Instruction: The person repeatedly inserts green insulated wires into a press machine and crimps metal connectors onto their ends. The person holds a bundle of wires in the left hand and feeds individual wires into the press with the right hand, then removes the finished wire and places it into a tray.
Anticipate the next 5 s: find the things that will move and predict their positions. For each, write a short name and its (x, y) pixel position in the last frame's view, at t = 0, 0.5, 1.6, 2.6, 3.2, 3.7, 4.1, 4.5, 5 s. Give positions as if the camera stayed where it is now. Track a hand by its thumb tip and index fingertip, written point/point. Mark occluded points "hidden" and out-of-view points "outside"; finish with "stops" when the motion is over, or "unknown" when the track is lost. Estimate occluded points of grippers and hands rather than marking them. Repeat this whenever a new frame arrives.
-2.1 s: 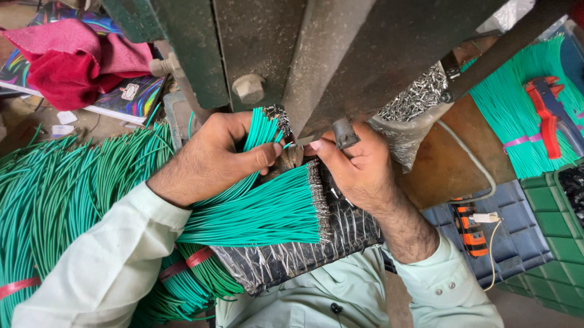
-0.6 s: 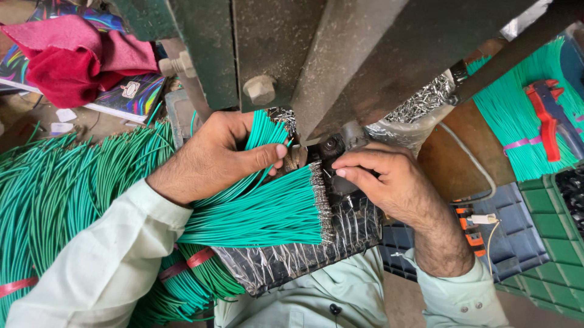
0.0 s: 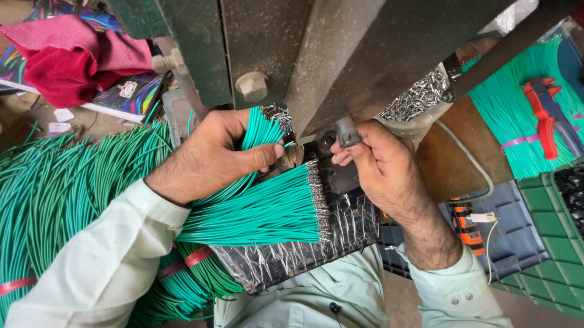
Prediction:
bundle of green wires: (258, 137) (259, 135) (258, 135) (267, 150) (273, 180) (264, 148) (262, 143) (262, 139) (262, 137)
left hand: (279, 153)/(275, 156) (279, 150)/(277, 154) (278, 150)/(274, 156) (287, 173)/(287, 153) (279, 194)/(284, 166) (284, 172)/(280, 166) (279, 161)/(282, 160) (278, 154)/(279, 155) (281, 151)/(278, 156)
right hand: (351, 142)/(341, 140) (313, 145)/(313, 142) (340, 152)/(336, 145) (361, 137)/(358, 128) (440, 65)/(433, 65) (365, 184)/(350, 178) (335, 145)/(330, 140) (313, 144)/(314, 137) (312, 147)/(317, 149)

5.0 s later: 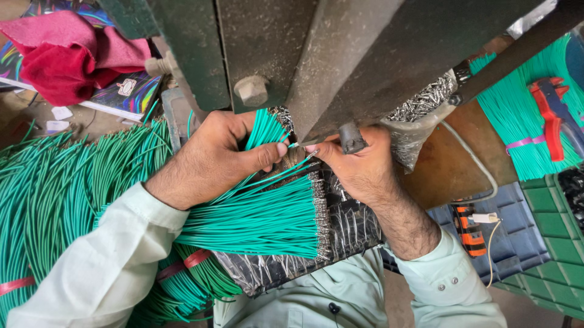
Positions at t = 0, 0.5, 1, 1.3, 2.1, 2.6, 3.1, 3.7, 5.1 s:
right hand: (314, 147)/(319, 149) (316, 157)/(315, 150) (347, 170)/(354, 169) (324, 146)/(323, 138) (315, 155)/(310, 147) (348, 169)/(346, 164) (312, 145)/(310, 142) (311, 141)/(312, 140) (310, 145)/(309, 144)

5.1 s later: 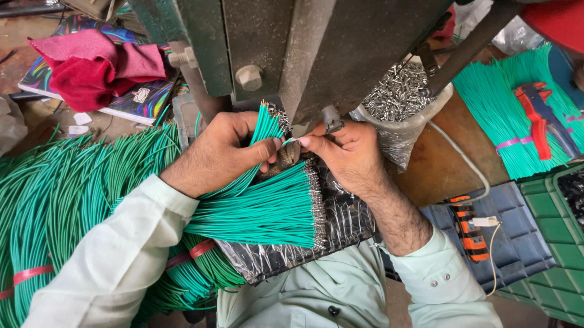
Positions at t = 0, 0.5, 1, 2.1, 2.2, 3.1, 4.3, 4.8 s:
left hand: (275, 147)/(277, 153) (283, 161)/(279, 152) (282, 152)/(279, 154) (285, 163)/(281, 149) (280, 154)/(281, 153) (276, 146)/(277, 150) stops
right hand: (305, 141)/(304, 140) (335, 164)/(332, 155) (351, 149)/(348, 145) (333, 165)/(326, 157) (340, 173)/(334, 164) (305, 141)/(307, 142) (318, 140)/(313, 135) (306, 141)/(304, 138)

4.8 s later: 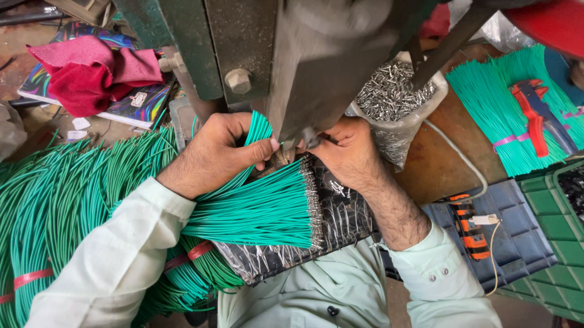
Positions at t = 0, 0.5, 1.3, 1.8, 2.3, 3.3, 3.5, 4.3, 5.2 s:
right hand: (301, 142)/(300, 139) (337, 186)/(333, 177) (300, 141)/(301, 142) (330, 169)/(324, 161) (325, 142)/(319, 137) (330, 181)/(327, 172) (327, 166)/(329, 162) (303, 143)/(300, 140) (308, 141)/(307, 138)

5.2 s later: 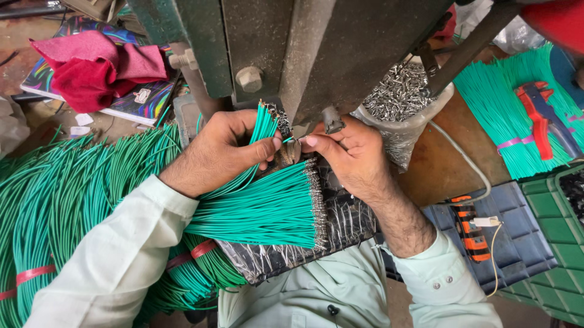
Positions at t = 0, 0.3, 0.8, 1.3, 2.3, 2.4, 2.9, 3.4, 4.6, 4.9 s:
right hand: (313, 142)/(311, 138) (305, 141)/(310, 141) (344, 179)/(340, 169) (318, 141)/(312, 136) (349, 183)/(347, 175) (344, 174)/(341, 166) (338, 138)/(333, 136) (307, 140)/(305, 137) (342, 166)/(338, 162) (316, 141)/(311, 135)

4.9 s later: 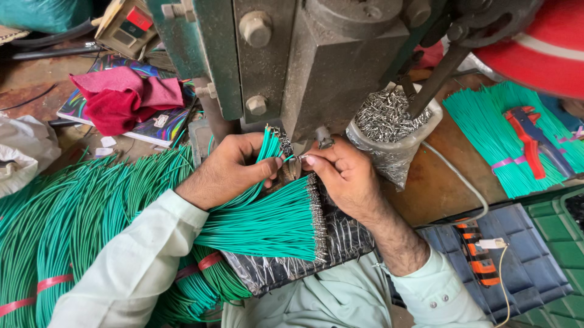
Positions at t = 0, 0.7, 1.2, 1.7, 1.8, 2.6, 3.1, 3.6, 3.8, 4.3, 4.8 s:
bundle of green wires: (267, 151) (268, 153) (270, 154) (269, 152) (271, 152) (272, 159) (280, 185) (267, 155) stops
left hand: (279, 164)/(281, 167) (282, 167)/(282, 168) (283, 168)/(283, 169) (281, 165)/(284, 168) (282, 165)/(285, 168) (290, 173)/(290, 169) (287, 204)/(287, 187) (285, 168)/(283, 167) stops
right hand: (315, 160)/(311, 154) (314, 168)/(310, 164) (349, 202)/(349, 197) (308, 158)/(304, 156) (307, 160)/(305, 158) (384, 129)/(383, 116) (380, 148)/(376, 142) (358, 181)/(350, 175) (354, 187)/(350, 180) (350, 182)/(348, 177) (352, 165)/(346, 162)

